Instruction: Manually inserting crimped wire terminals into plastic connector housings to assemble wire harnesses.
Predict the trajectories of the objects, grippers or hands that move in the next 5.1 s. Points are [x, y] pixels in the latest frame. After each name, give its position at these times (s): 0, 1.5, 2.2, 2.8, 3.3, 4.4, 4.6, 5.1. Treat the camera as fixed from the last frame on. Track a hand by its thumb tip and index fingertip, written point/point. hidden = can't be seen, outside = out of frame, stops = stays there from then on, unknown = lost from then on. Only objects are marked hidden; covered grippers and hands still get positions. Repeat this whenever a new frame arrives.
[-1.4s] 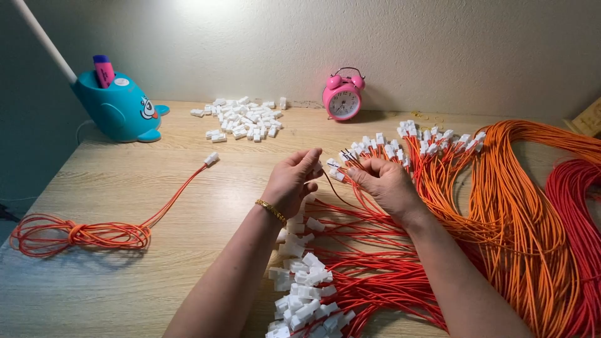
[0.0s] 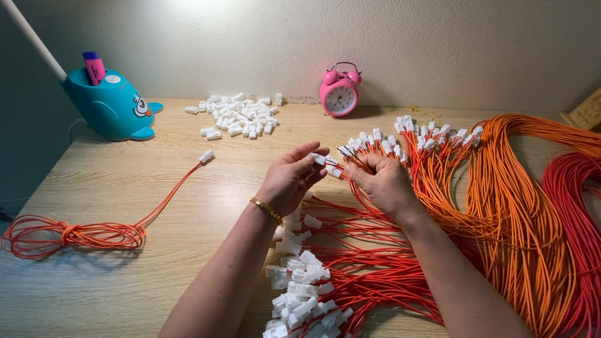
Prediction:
white connector with red wire: [319, 160] [332, 163] [333, 163] [335, 164] [342, 153] hidden hidden hidden
white connector with red wire: hidden hidden hidden hidden [308, 196] [320, 175] [325, 173] [326, 174]
small bunch of orange wires with metal terminals: [355, 161] [361, 159] [363, 160] [363, 159] [371, 156] [341, 176] [344, 176] [343, 171]
left hand: [313, 156]/[318, 144] [328, 160]/[332, 146] [332, 162]/[332, 149] [335, 165]/[335, 151] [333, 167]/[331, 146] [324, 179]/[326, 171] [329, 174]/[332, 168] [330, 174]/[332, 172]
right hand: [348, 169]/[352, 179] [348, 170]/[351, 175] [353, 172]/[355, 177] [352, 172]/[353, 175] [358, 159]/[356, 166] [341, 182]/[343, 184] [340, 182]/[342, 184] [345, 178]/[344, 182]

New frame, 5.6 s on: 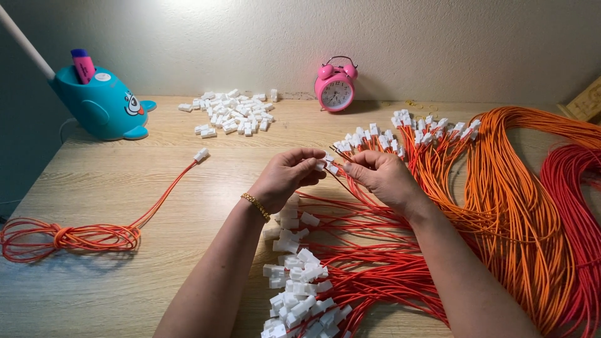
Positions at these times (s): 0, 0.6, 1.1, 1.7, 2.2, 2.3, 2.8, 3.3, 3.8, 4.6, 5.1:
white connector with red wire: [320, 165] [321, 163] [320, 164] [326, 166] [329, 169] [330, 169] [333, 164] stops
small bunch of orange wires with metal terminals: [345, 158] [349, 156] [349, 160] [350, 159] [350, 160] [352, 159] stops
left hand: [316, 161]/[323, 153] [315, 162]/[323, 153] [313, 151]/[319, 158] [322, 152]/[324, 163] [327, 153]/[328, 166] [328, 153]/[329, 167] [331, 159]/[331, 161] stops

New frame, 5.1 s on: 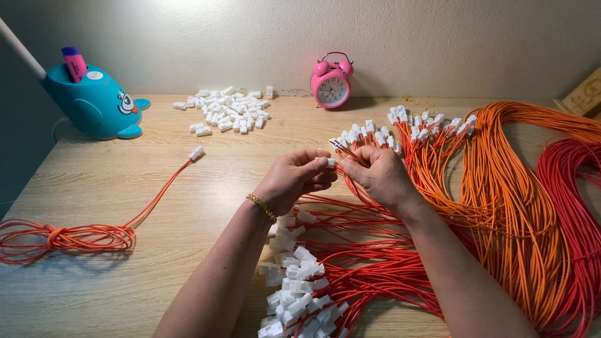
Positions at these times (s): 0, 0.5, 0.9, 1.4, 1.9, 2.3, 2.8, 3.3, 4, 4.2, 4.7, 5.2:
white connector with red wire: hidden hidden hidden hidden hidden hidden [276, 184] [280, 186] [296, 161] [304, 158] [307, 155] [310, 154]
small bunch of orange wires with metal terminals: [350, 154] [353, 154] [358, 151] [355, 152] [348, 157] [349, 155] [383, 129] [326, 169] [329, 167] [329, 161] [339, 156] [337, 160]
left hand: [327, 159]/[330, 156] [328, 160]/[331, 158] [322, 155]/[328, 153] [321, 157]/[326, 153] [325, 159]/[330, 155] [330, 161]/[335, 158] [271, 166]/[271, 148] [278, 190]/[279, 180] [297, 166]/[304, 156] [308, 159]/[311, 147] [302, 154]/[311, 144] [302, 149]/[310, 142]
right hand: [346, 167]/[348, 173] [344, 168]/[347, 169] [348, 168]/[350, 167] [346, 168]/[347, 167] [345, 170]/[346, 171] [344, 168]/[345, 170] [374, 147]/[376, 151] [331, 172]/[331, 176] [331, 171]/[330, 168] [332, 165]/[333, 169] [336, 160]/[337, 171] [338, 154]/[336, 165]

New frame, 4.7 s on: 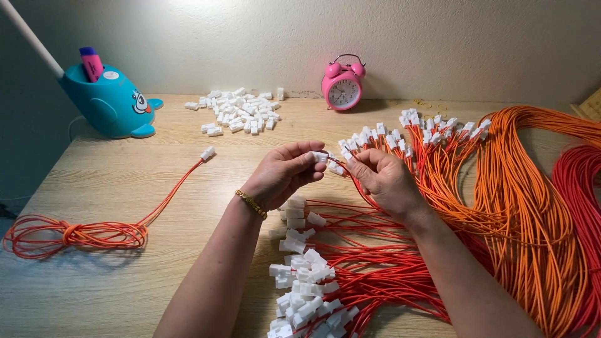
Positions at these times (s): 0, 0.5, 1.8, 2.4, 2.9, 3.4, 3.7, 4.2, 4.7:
white connector with red wire: [319, 157] [322, 156] [323, 157] [330, 161] [332, 164] [333, 165] [336, 165] [349, 144] hidden
small bunch of orange wires with metal terminals: [351, 158] [350, 162] [347, 166] [352, 165] [358, 162] [356, 164] [358, 164] [366, 146] [332, 184]
left hand: [314, 155]/[322, 146] [314, 150]/[322, 144] [320, 157]/[318, 143] [329, 162]/[326, 147] [332, 164]/[329, 151] [332, 166]/[328, 153] [336, 167]/[333, 151] [304, 200]/[299, 189] [306, 209]/[301, 204]
right hand: [349, 162]/[349, 173] [350, 156]/[348, 167] [350, 162]/[351, 175] [352, 170]/[351, 172] [354, 168]/[353, 172] [353, 169]/[352, 173] [352, 167]/[353, 170] [365, 155]/[361, 151] [338, 186]/[335, 186]

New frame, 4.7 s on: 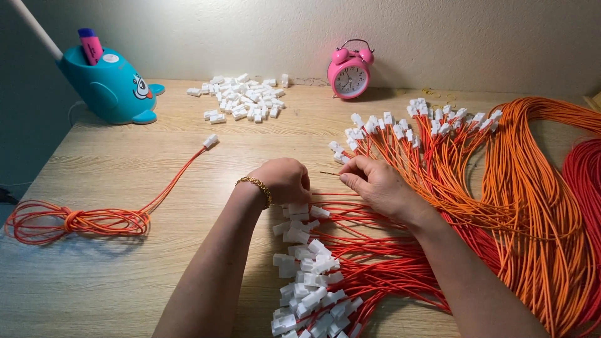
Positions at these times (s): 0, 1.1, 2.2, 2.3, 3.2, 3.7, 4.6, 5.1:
white connector with red wire: [304, 195] [326, 156] [325, 155] [325, 155] [333, 158] [329, 157] [333, 160] [340, 163]
small bunch of orange wires with metal terminals: [337, 175] [349, 160] stops
left hand: [310, 200]/[304, 195] [323, 154]/[327, 145] [323, 156]/[326, 136] [323, 156]/[325, 136] [333, 161]/[335, 140] [328, 157]/[331, 140] [333, 162]/[336, 143] [341, 165]/[344, 146]
right hand: [344, 177]/[341, 177] [357, 162]/[358, 160] [357, 163]/[360, 164] [358, 164]/[360, 164] [358, 164]/[359, 166] [364, 164]/[363, 166] [359, 167]/[357, 168] [356, 166]/[354, 166]

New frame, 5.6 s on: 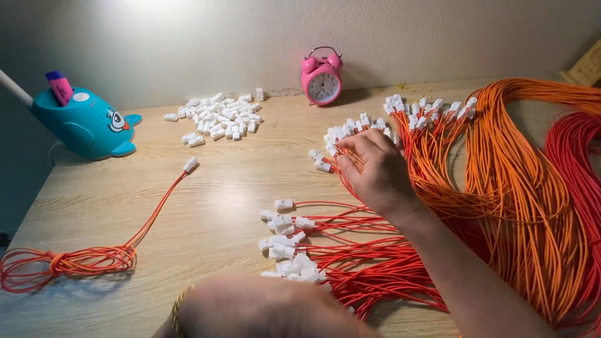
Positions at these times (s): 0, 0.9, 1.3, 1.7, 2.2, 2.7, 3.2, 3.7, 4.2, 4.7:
white connector with red wire: [285, 204] [293, 173] [295, 171] [298, 168] [292, 185] [290, 184] [290, 189] [289, 189] [293, 189] [295, 187]
bunch of orange wires with metal terminals: hidden hidden hidden hidden hidden hidden outside [442, 256] [382, 171] [372, 175]
left hand: [328, 295]/[353, 263] [242, 231]/[249, 207] [247, 201]/[248, 154] [266, 192]/[260, 139] [296, 177]/[297, 175] [293, 176]/[295, 178] [293, 182]/[295, 183] [293, 181]/[295, 184] [299, 182]/[300, 179] [301, 180]/[301, 179]
right hand: [342, 159]/[340, 146] [316, 178]/[315, 182] [321, 174]/[320, 177] [323, 169]/[322, 169] [373, 159]/[363, 152] [491, 295]/[465, 282] [487, 324]/[489, 328] [491, 264]/[482, 262] [397, 194]/[390, 209] [375, 193]/[374, 195]

